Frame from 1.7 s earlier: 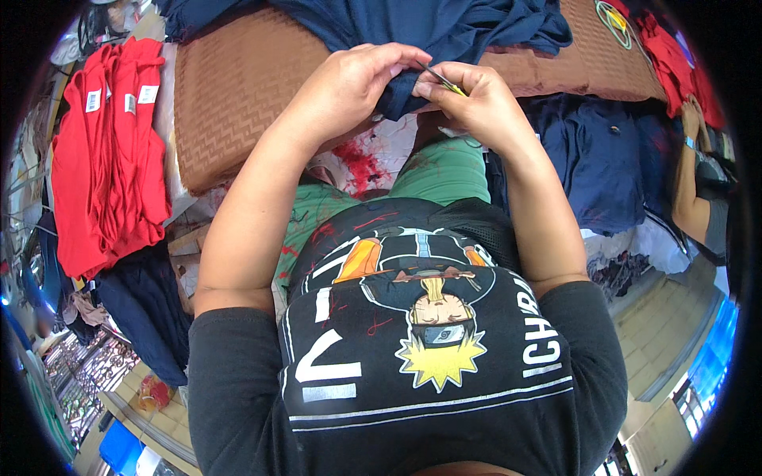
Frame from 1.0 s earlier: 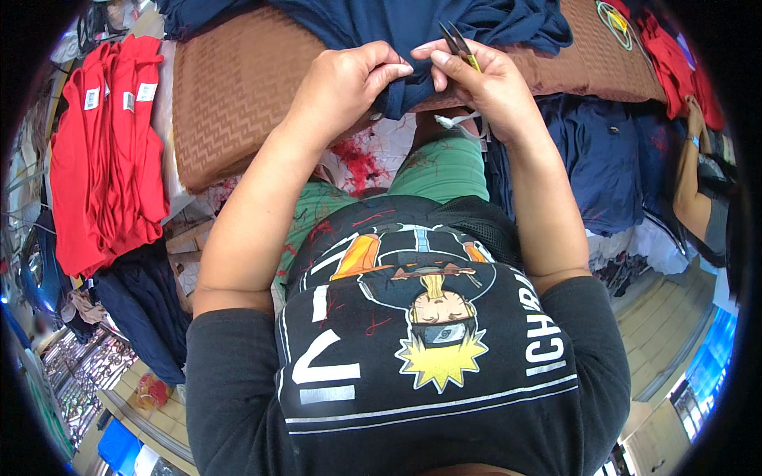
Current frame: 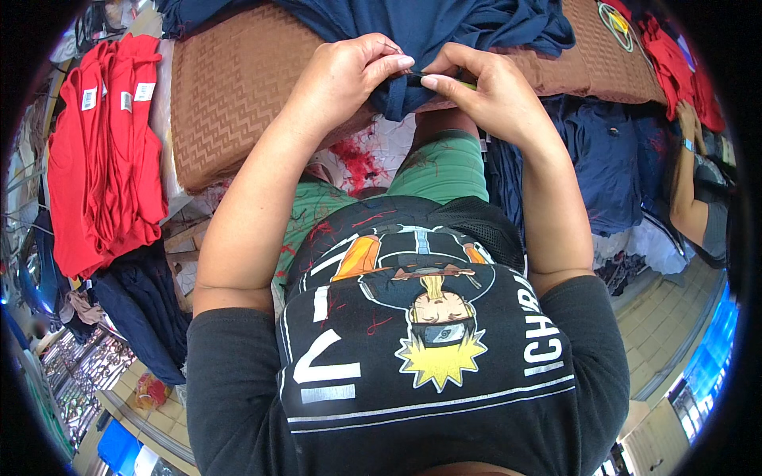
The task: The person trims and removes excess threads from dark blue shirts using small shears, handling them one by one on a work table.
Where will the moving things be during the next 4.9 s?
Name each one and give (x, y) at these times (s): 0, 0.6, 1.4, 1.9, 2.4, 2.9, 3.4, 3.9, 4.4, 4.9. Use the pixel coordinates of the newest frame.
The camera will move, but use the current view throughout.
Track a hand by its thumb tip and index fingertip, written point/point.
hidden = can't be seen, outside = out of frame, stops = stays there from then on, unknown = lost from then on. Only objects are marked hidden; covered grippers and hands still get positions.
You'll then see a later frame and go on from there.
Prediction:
small yellow-handled shears: (455, 81) (446, 80) (454, 62) (462, 62) (474, 56) (472, 3) (460, 68) (502, 76) (448, 66) (466, 75)
dark blue sleeveless shirt: (417, 26) (418, 24) (409, 38) (409, 38) (409, 38) outside outside outside stops
left hand: (406, 61)/(398, 58) (404, 52)/(397, 50) (348, 154)/(342, 145) (343, 144)/(341, 137) (401, 109)/(376, 76) (352, 71)/(374, 42) (393, 71)/(387, 31) (382, 63)/(372, 25) (387, 71)/(390, 32) (396, 84)/(404, 51)
right hand: (427, 83)/(436, 73) (426, 85)/(432, 71) (431, 66)/(437, 55) (441, 65)/(446, 52) (438, 63)/(441, 50) (423, 11)/(419, 12) (410, 63)/(416, 42) (455, 72)/(460, 53) (440, 78)/(436, 50) (436, 76)/(431, 51)

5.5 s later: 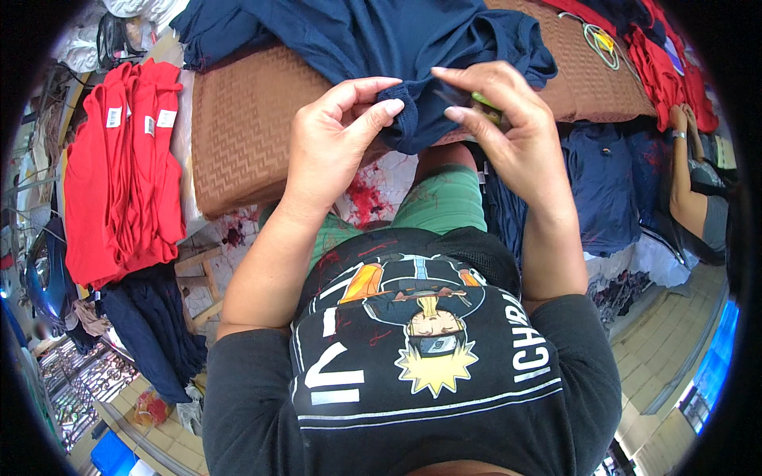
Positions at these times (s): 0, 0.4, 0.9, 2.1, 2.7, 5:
small yellow-handled shears: (474, 102) (441, 100) (442, 100) hidden hidden hidden
dark blue sleeveless shirt: (405, 42) (407, 39) (408, 38) (254, 217) (231, 114) (94, 417)
left hand: (397, 105)/(396, 84) (398, 106)/(397, 85) (399, 107)/(401, 85) (312, 462)/(341, 429) (39, 314)/(33, 295) (134, 460)/(135, 460)
right hand: (454, 115)/(447, 77) (423, 117)/(433, 85) (425, 115)/(430, 85) (604, 382)/(596, 360) (626, 191)/(618, 164) (34, 326)/(29, 300)

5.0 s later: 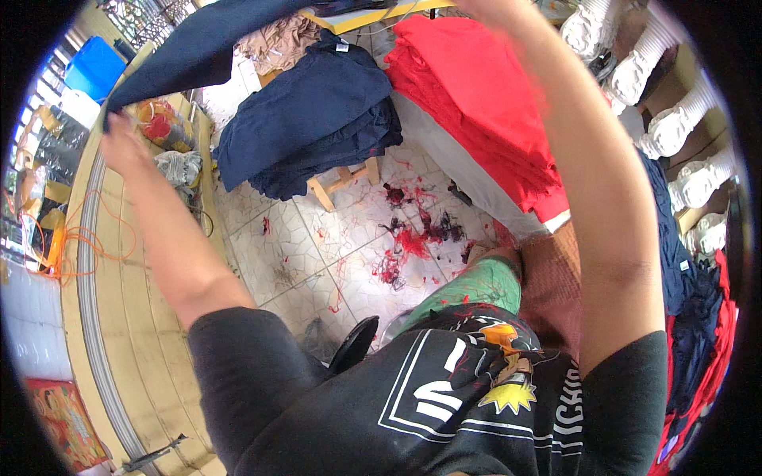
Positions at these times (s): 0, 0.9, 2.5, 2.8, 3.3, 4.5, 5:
small yellow-handled shears: hidden (647, 385) (647, 385) (647, 385) hidden (631, 401) (642, 387)
dark blue sleeveless shirt: (672, 253) (672, 253) (704, 258) (689, 291) (683, 357) (645, 343) (641, 337)
left hand: (114, 116)/(112, 116) (602, 81)/(609, 77) unknown
right hand: outside (684, 321)/(688, 313) (676, 294)/(697, 291) (693, 284)/(695, 282) (675, 385)/(676, 367) (647, 398)/(647, 394) (653, 385)/(653, 378)

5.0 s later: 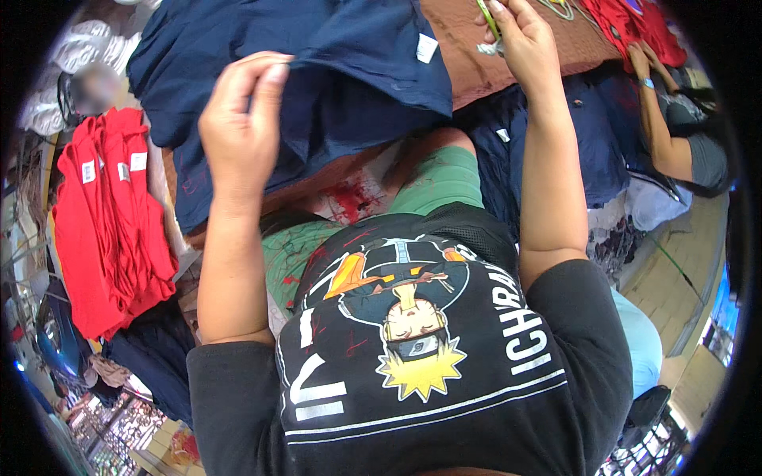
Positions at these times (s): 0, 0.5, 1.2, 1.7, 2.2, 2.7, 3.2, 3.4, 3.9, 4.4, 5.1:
small yellow-handled shears: (488, 20) (420, 44) (393, 77) (492, 88) (412, 79) (442, 72) (422, 70) (421, 32) outside outside hidden
dark blue sleeveless shirt: (316, 65) (258, 102) (267, 113) (277, 112) (261, 52) stops
left hand: (283, 70)/(284, 66) (315, 103)/(312, 81) (333, 180)/(328, 172) (305, 105)/(308, 95) (347, 106)/(345, 92) (354, 49)/(349, 41) outside outside outside (344, 19)/(340, 10) (367, 57)/(365, 46)
right hand: (491, 0)/outside (404, 54)/(404, 45) (380, 84)/(376, 72) (451, 109)/(428, 91) (402, 82)/(385, 67) (406, 67)/(410, 64) (399, 63)/(405, 56) (399, 27)/(404, 8) outside outside outside

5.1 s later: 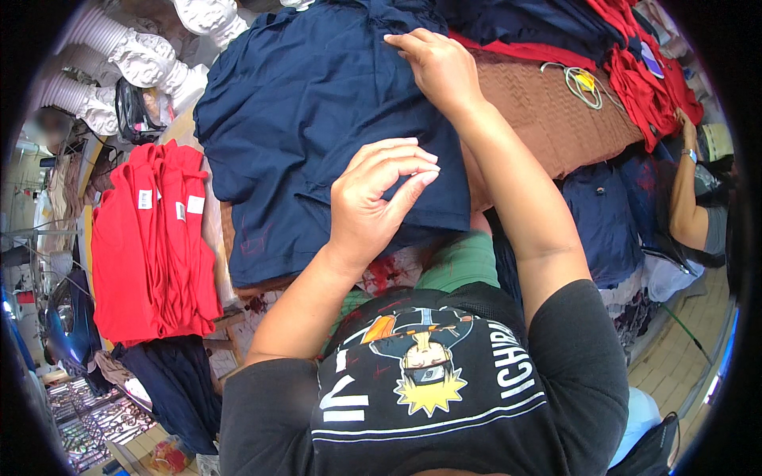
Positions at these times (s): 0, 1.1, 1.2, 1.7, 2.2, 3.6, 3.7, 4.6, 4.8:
small yellow-handled shears: hidden (442, 203) (444, 204) (440, 202) (431, 200) (417, 206) (431, 193) (448, 219) (461, 209)
dark blue sleeveless shirt: (321, 131) (321, 131) (321, 131) (321, 131) (330, 182) (337, 212) stops
left hand: (428, 178)/(428, 169) (418, 218)/(411, 200) (416, 214)/(411, 199) (408, 195)/(402, 186) (409, 188)/(403, 184) (391, 233)/(386, 237) (362, 250)/(353, 270) (374, 283)/(369, 275) (373, 209)/(381, 192)
right hand: (403, 54)/(391, 38) (433, 211)/(432, 196) (433, 210)/(432, 196) (434, 212)/(431, 196) (429, 210)/(429, 191) (426, 212)/(423, 196) (437, 204)/(434, 186) (449, 218)/(438, 204) (447, 209)/(445, 194)

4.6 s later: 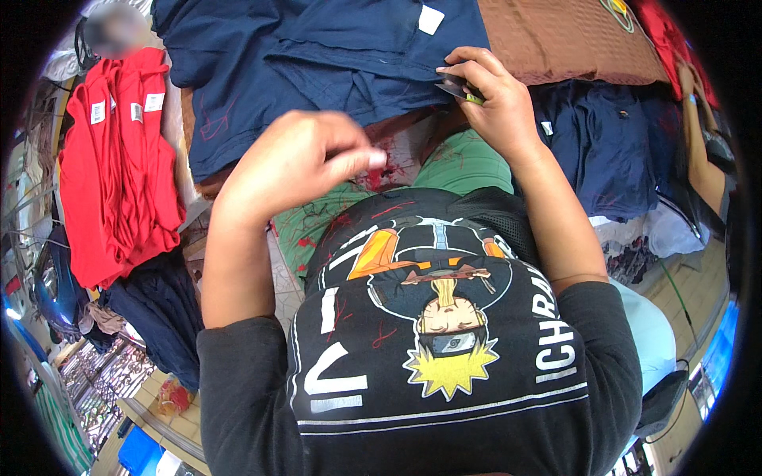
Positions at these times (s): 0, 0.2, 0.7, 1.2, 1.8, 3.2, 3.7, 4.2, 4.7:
small yellow-handled shears: (460, 89) (476, 78) (487, 53) (449, 56) (436, 63) (435, 57) (486, 25) (419, 38) hidden
dark blue sleeveless shirt: (316, 59) (314, 56) (322, 45) (314, 48) (309, 54) (312, 49) (324, 49) (286, 75) (323, 74)
left hand: (363, 160)/(357, 150) (362, 67)/(372, 47) (421, 70)/(414, 45) (409, 45)/(401, 39) (403, 41)/(400, 40) (400, 28)/(402, 33) (126, 185)/(212, 172) (299, 110)/(290, 103) (276, 200)/(270, 182)
right hand: (460, 90)/(447, 70) (459, 76)/(456, 58) (466, 52)/(472, 37) (447, 61)/(444, 48) (443, 69)/(439, 58) (441, 67)/(439, 52) (475, 33)/(478, 13) (405, 33)/(406, 16) (572, 21)/(567, 7)

